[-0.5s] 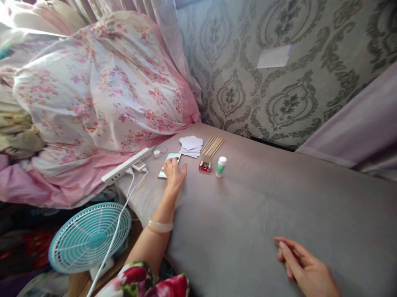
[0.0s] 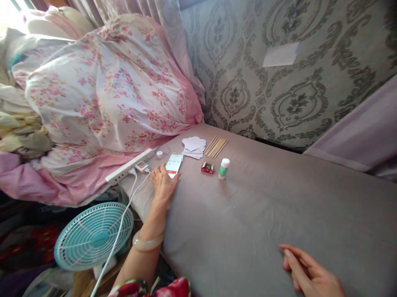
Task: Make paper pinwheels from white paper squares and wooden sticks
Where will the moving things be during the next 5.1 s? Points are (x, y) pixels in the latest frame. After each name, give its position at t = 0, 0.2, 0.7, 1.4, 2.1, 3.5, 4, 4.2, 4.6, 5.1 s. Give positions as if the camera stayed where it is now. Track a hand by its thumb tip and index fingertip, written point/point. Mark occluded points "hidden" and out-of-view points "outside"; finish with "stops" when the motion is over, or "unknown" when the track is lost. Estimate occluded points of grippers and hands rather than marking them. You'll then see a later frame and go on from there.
single white paper square: hidden hidden hidden (197, 140) (197, 141) (334, 221) (323, 223) (314, 223) (330, 223) (297, 215)
left hand: (179, 174)/(166, 164) (184, 162)/(178, 155) (194, 150)/(193, 144) (197, 146)/(193, 147) (194, 144)/(191, 145) (305, 227)/(317, 223) (305, 220)/(293, 204) (308, 225)/(300, 217) (304, 210)/(303, 220) (288, 219)/(287, 214)
right hand: (285, 254)/(279, 250) (283, 253)/(277, 249) (282, 249)/(275, 248) (281, 247)/(274, 245) (282, 247)/(275, 247) (367, 253)/(333, 241) (345, 247)/(328, 254) (342, 247)/(326, 243) (365, 261)/(343, 243) outside

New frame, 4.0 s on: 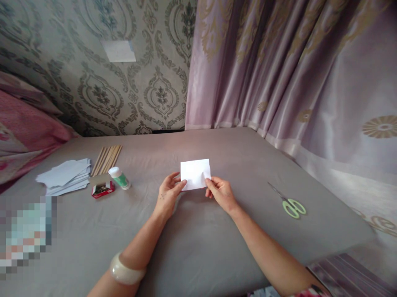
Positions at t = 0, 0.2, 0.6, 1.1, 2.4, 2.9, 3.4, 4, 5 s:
single white paper square: (195, 174) (192, 178) (197, 172) (187, 179) (171, 162) (178, 149) (186, 154) stops
green-handled scissors: (289, 203) (289, 203) (289, 203) (289, 203) (238, 179) (201, 187) stops
left hand: (186, 181)/(182, 174) (188, 182)/(188, 180) (182, 175)/(189, 180) (184, 186)/(183, 183) (178, 173)/(174, 178) (186, 160)/(181, 166) (192, 166)/(188, 169) (194, 166)/(192, 170) (194, 166)/(192, 170)
right hand: (205, 180)/(205, 189) (204, 181)/(203, 184) (212, 180)/(205, 178) (239, 189)/(234, 183) (239, 185)/(236, 189) (194, 191)/(201, 197) (194, 197)/(200, 201) (195, 194)/(202, 199) (195, 195)/(204, 200)

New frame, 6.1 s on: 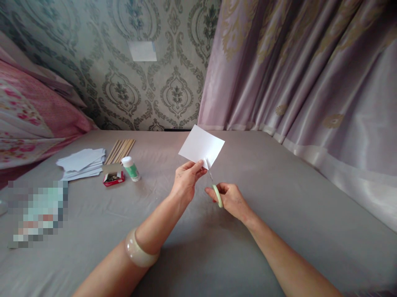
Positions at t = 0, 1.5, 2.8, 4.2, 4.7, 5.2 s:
single white paper square: (202, 147) (206, 150) (206, 151) (205, 149) (202, 156) (215, 169)
green-handled scissors: (215, 186) (216, 184) (216, 185) (215, 185) (243, 167) (238, 170)
left hand: (205, 162)/(203, 165) (210, 164)/(207, 169) (209, 165)/(207, 168) (207, 164)/(205, 167) (198, 166)/(197, 165) (207, 173)/(206, 172)
right hand: (205, 191)/(214, 198) (206, 188)/(216, 197) (207, 189)/(216, 197) (206, 189)/(215, 199) (229, 170)/(231, 180) (227, 174)/(234, 180)

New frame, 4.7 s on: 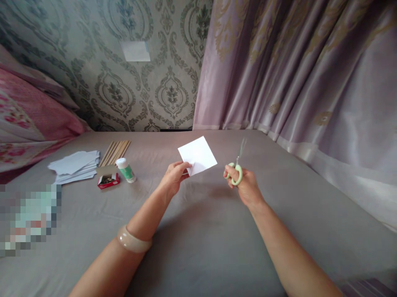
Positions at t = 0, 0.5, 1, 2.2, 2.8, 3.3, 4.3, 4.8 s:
single white paper square: (197, 156) (210, 168) (214, 160) (197, 149) (197, 148) (197, 148) (201, 149) (201, 150)
green-handled scissors: (237, 165) (233, 168) (235, 169) (210, 185) stops
left hand: (193, 166)/(193, 165) (203, 172)/(201, 172) (217, 175)/(213, 174) (202, 162)/(198, 166) (202, 162)/(197, 167) (203, 162)/(198, 167) (207, 165)/(203, 169) (208, 165)/(203, 170)
right hand: (224, 169)/(226, 178) (222, 173)/(229, 178) (224, 169)/(228, 178) (202, 189)/(210, 198) (201, 189)/(211, 198) (202, 189)/(211, 198) stops

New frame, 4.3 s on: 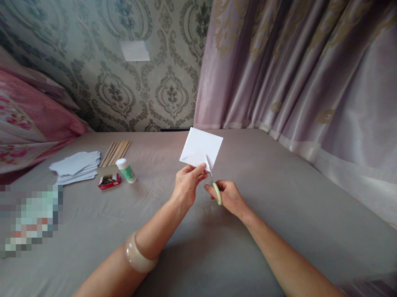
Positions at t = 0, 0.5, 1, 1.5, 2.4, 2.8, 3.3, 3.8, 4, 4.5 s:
single white paper square: (201, 149) (202, 150) (202, 152) (202, 151) (201, 152) (202, 152) (198, 158) (211, 171) (214, 167) (215, 161)
green-handled scissors: (213, 183) (213, 183) (213, 183) (213, 183) (213, 183) (213, 183) (235, 167) (237, 167) (239, 166) (241, 167)
left hand: (208, 165)/(203, 169) (208, 165)/(203, 170) (208, 165)/(203, 170) (209, 165)/(203, 170) (208, 165)/(202, 170) (208, 165)/(202, 170) (192, 165)/(191, 163) (201, 171)/(200, 171) (200, 164)/(200, 166) (214, 175)/(209, 177)
right hand: (204, 188)/(213, 196) (204, 187)/(213, 196) (205, 187)/(213, 196) (205, 187)/(214, 197) (206, 188)/(214, 197) (205, 188)/(213, 197) (226, 166)/(222, 174) (225, 172)/(231, 177) (227, 169)/(233, 176) (229, 166)/(234, 174)

